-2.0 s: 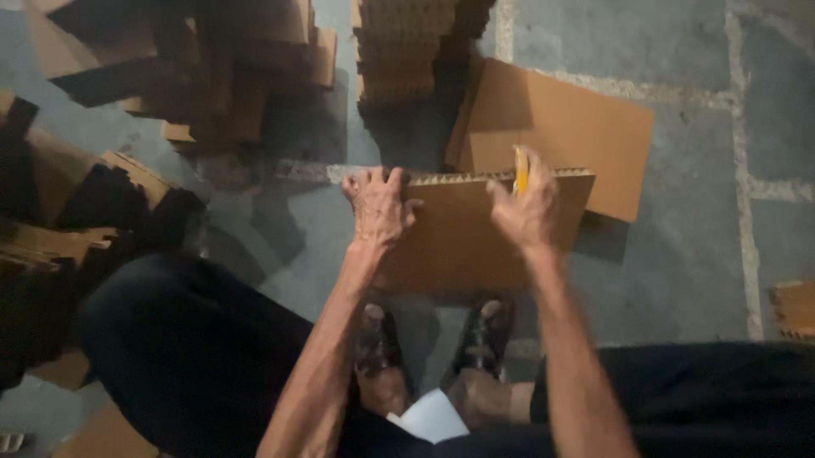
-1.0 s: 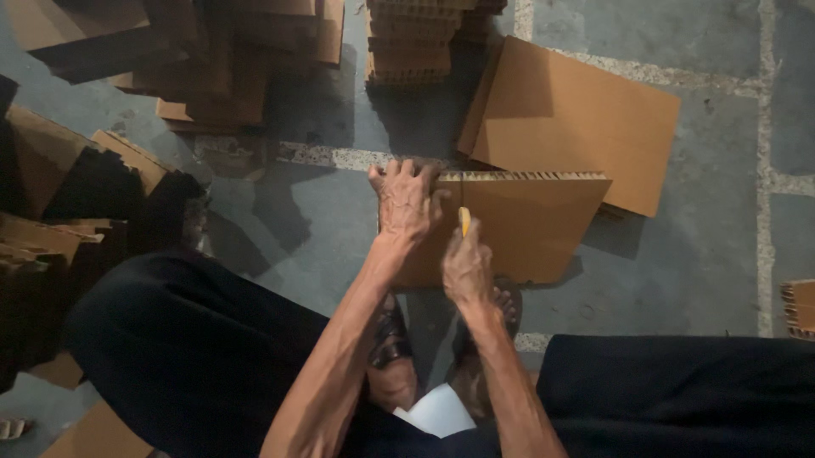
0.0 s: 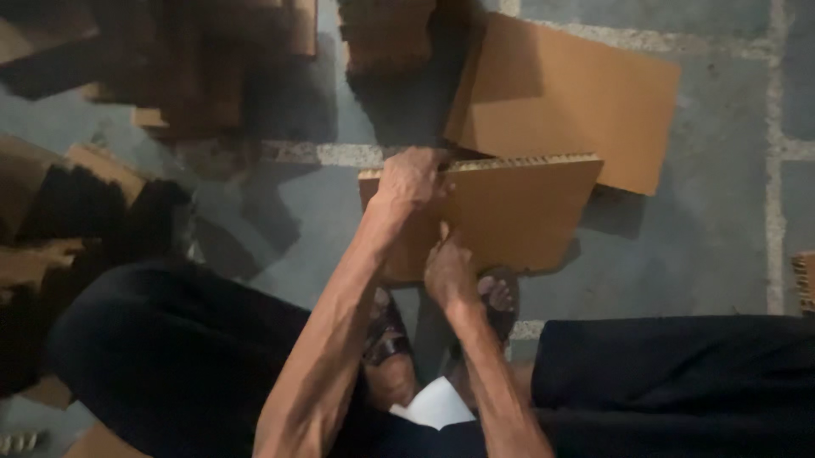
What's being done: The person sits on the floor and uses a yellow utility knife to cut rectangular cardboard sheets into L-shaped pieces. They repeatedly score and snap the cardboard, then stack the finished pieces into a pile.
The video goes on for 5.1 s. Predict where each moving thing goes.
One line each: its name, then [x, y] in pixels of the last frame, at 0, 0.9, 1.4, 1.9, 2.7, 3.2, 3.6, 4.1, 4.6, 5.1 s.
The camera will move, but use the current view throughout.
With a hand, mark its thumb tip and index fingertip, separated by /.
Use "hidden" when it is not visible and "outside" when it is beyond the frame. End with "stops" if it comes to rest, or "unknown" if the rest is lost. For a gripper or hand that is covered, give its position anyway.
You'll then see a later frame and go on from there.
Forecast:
yellow utility knife: [444, 232] [451, 283] [561, 255] [467, 235] [460, 233] [459, 230] [460, 217] [455, 241] [451, 265] [447, 274]
brown honeycomb cardboard piece: [484, 219] [472, 221] [509, 153] [460, 185] [459, 180] [462, 182] [461, 182] [459, 183] [457, 191] [452, 190]
left hand: [449, 184]/[447, 162] [447, 186]/[441, 161] [412, 203]/[403, 162] [394, 150]/[393, 160] [390, 146]/[396, 161] [390, 149]/[401, 173] [387, 148]/[394, 183] [388, 154]/[391, 184] [387, 154]/[390, 183] [387, 151]/[383, 170]
right hand: [437, 243]/[447, 239] [454, 281]/[466, 280] [547, 235]/[552, 231] [461, 231]/[470, 217] [452, 235]/[454, 225] [453, 226]/[453, 224] [451, 218]/[455, 221] [446, 243]/[451, 246] [442, 266]/[446, 274] [442, 269]/[445, 279]

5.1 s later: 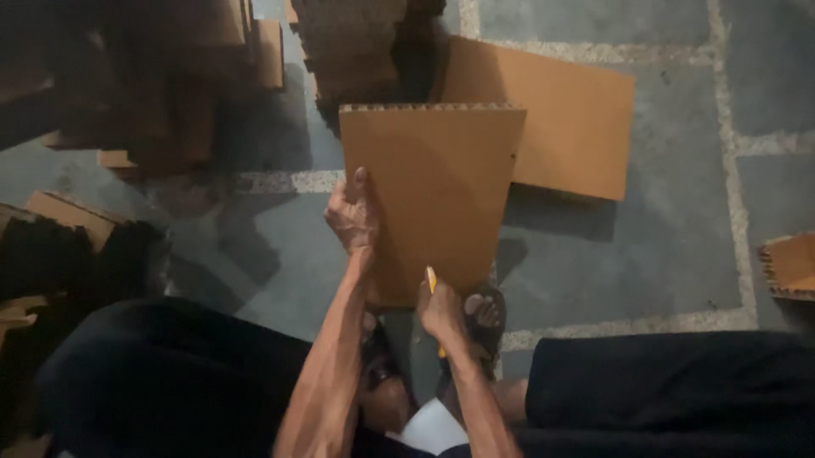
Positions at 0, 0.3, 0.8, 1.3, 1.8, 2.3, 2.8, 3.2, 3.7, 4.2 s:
yellow utility knife: [432, 282] [449, 310] [499, 240] [597, 257] [592, 286] [487, 299] [533, 199] [573, 248] [568, 244] [527, 250]
brown honeycomb cardboard piece: [429, 201] [428, 201] [427, 195] [389, 133] [432, 181] [446, 225] [415, 178] [443, 168] [393, 149] [386, 150]
L-shaped cardboard piece: hidden hidden hidden [525, 232] [587, 163] [458, 158] [467, 146] [595, 127] [453, 168] [440, 173]
left hand: [363, 167]/[361, 186] [385, 181]/[362, 186] [397, 201]/[358, 184] [367, 187]/[353, 163] [413, 214]/[415, 199] [386, 205]/[412, 198] [405, 213]/[417, 215] [421, 218]/[429, 212] [377, 208]/[421, 206] [410, 209]/[427, 221]
right hand: [426, 278]/[430, 287] [436, 294]/[445, 307] [468, 224]/[486, 214] [552, 252]/[572, 225] [643, 234]/[633, 233] [463, 271]/[472, 294] [531, 214]/[540, 179] [566, 219]/[569, 233] [559, 252]/[564, 226] [521, 222]/[519, 238]

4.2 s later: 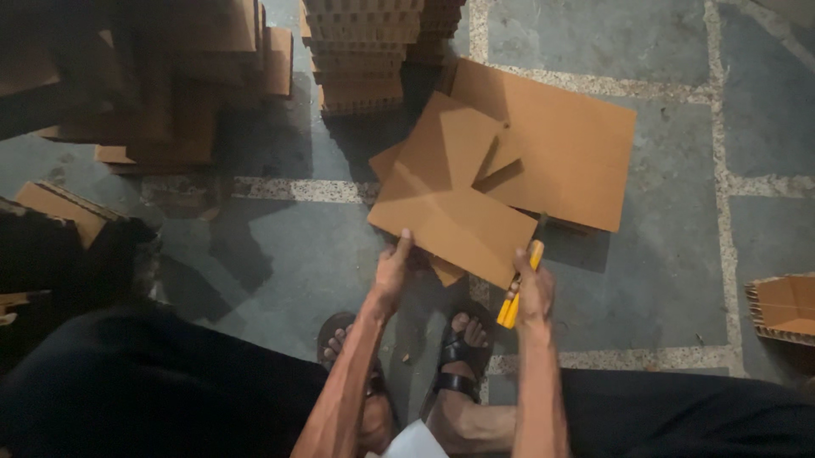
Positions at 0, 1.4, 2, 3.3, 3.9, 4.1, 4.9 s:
yellow utility knife: [523, 280] [456, 316] [396, 329] [405, 336] [460, 301] [480, 279] [445, 255]
L-shaped cardboard piece: [443, 197] [425, 188] [289, 195] [277, 185] stops
brown honeycomb cardboard piece: [548, 146] [548, 146] [548, 146] [570, 138] [526, 230] [495, 267] [471, 267]
left hand: [408, 229]/[424, 241] [396, 240]/[395, 227] [241, 219]/[242, 230] [507, 132]/[532, 82] [463, 186]/[470, 168] [432, 220]/[445, 196] [417, 223]/[431, 196]
right hand: [520, 251]/[516, 266] [438, 286]/[449, 272] [369, 312]/[382, 292] [400, 307]/[393, 322] [456, 288]/[454, 275] [462, 272]/[486, 262] [435, 262]/[447, 245]

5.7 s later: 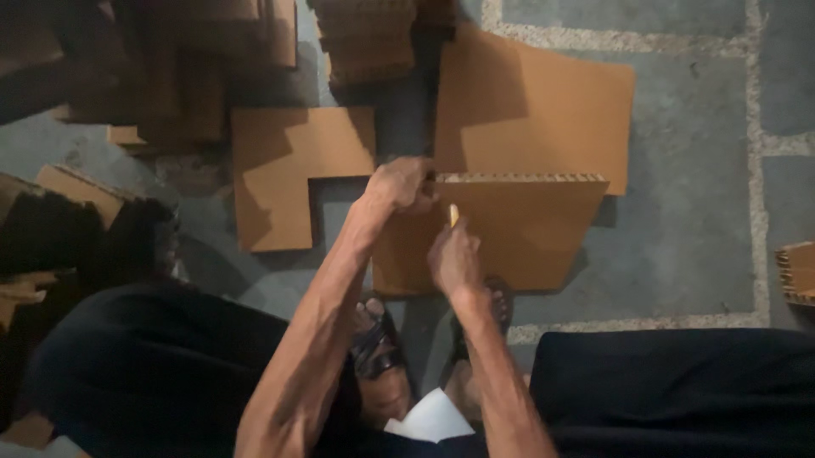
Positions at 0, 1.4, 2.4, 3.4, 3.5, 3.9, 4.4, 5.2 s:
yellow utility knife: [453, 216] [617, 273] [457, 234] [445, 225] [451, 233] [449, 274] [448, 278] [571, 254]
brown honeycomb cardboard piece: [486, 234] [544, 161] [484, 230] [481, 234] [485, 230] [478, 235] [474, 238] [515, 168]
left hand: [432, 202]/[431, 176] [426, 193]/[405, 156] [415, 227]/[408, 187] [413, 229]/[410, 190] [415, 225]/[410, 192] [428, 222]/[422, 187] [442, 214]/[430, 191] [425, 210]/[420, 185]
right hand: [445, 229]/[455, 226] [578, 243]/[596, 261] [450, 240]/[454, 224] [443, 233]/[451, 231] [445, 247]/[453, 245] [444, 282]/[456, 274] [443, 290]/[455, 284] [547, 231]/[563, 222]

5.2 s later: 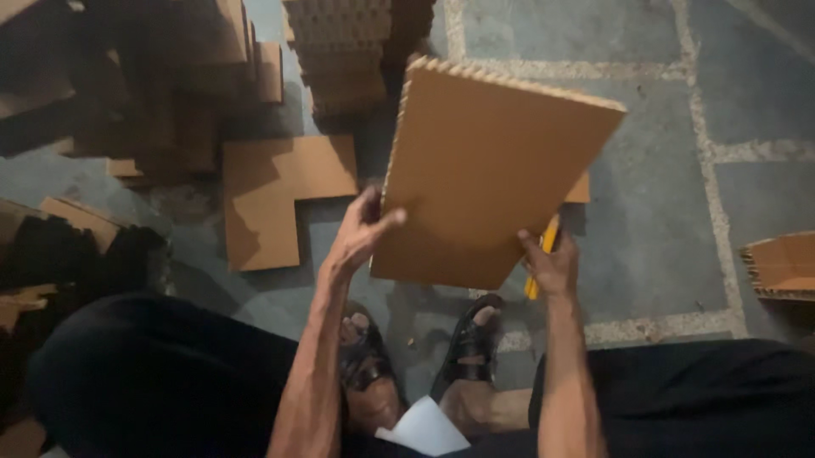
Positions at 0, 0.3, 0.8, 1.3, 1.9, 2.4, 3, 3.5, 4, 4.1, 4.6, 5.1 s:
yellow utility knife: [544, 252] [534, 250] [453, 248] [450, 244] [448, 236] [449, 282] [448, 281] [530, 263] [543, 262] [578, 261] [730, 287] [440, 353]
brown honeycomb cardboard piece: [486, 176] [443, 211] [440, 211] [440, 211] [439, 210] [440, 217] [435, 215] [436, 215] [429, 159] [420, 148] [415, 178] [423, 232]
L-shaped cardboard piece: hidden hidden hidden hidden hidden hidden hidden hidden [480, 248] [506, 242] [616, 258] [454, 171]
left hand: [405, 214]/[401, 193] [389, 179]/[380, 189] [380, 179]/[380, 196] [378, 180]/[379, 193] [377, 181]/[381, 201] [380, 184]/[379, 192] [378, 185]/[376, 206] [408, 203]/[378, 196] [414, 198]/[385, 184] [404, 189]/[379, 172] [400, 206]/[401, 200] [379, 207]/[409, 219]
right hand: [520, 232]/[535, 224] [517, 242]/[529, 241] [446, 245]/[447, 241] [443, 241]/[443, 236] [439, 247]/[455, 232] [446, 280]/[450, 283] [444, 287]/[451, 295] [500, 241]/[520, 232] [513, 246]/[523, 244] [540, 248]/[560, 240] [685, 250]/[699, 260] [425, 329]/[422, 321]

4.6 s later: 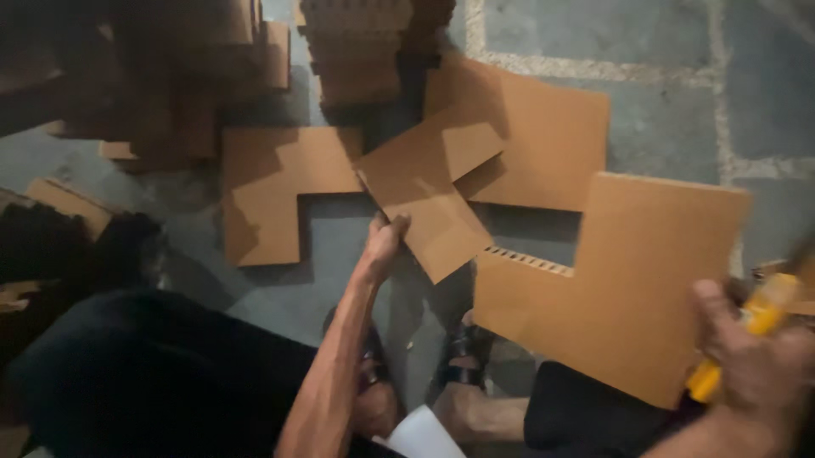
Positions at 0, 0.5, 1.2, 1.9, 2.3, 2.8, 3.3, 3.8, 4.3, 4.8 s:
yellow utility knife: [748, 331] [440, 370] [502, 303] [449, 329] [450, 329] [444, 319] [431, 327] [424, 323] [464, 312] [472, 272]
brown honeycomb cardboard piece: [423, 188] [427, 243] [423, 254] [403, 241] hidden hidden hidden hidden hidden hidden
L-shaped cardboard piece: [630, 293] [462, 181] [461, 203] [444, 204] [437, 203] [282, 196] stops
brown honeycomb cardboard sheet: [525, 140] [525, 140] [525, 140] [525, 140] [525, 140] [525, 140] [525, 140] [523, 156] [536, 212] [489, 262]
left hand: [405, 216]/[407, 209] [383, 214]/[414, 228] [392, 223]/[391, 218] [394, 225]/[401, 220] [409, 221]/[379, 216] [222, 202]/[181, 211] [455, 156]/[455, 124] [464, 121]/[464, 104] [467, 172]/[470, 157] [417, 221]/[420, 209]
right hand: [702, 289]/[716, 299] [426, 346]/[423, 336] [487, 267]/[490, 274] [430, 296]/[441, 296] [443, 289]/[447, 299] [442, 286]/[443, 291] [423, 302]/[424, 302] [416, 303]/[410, 310] [462, 288]/[468, 285] [459, 275]/[465, 274]

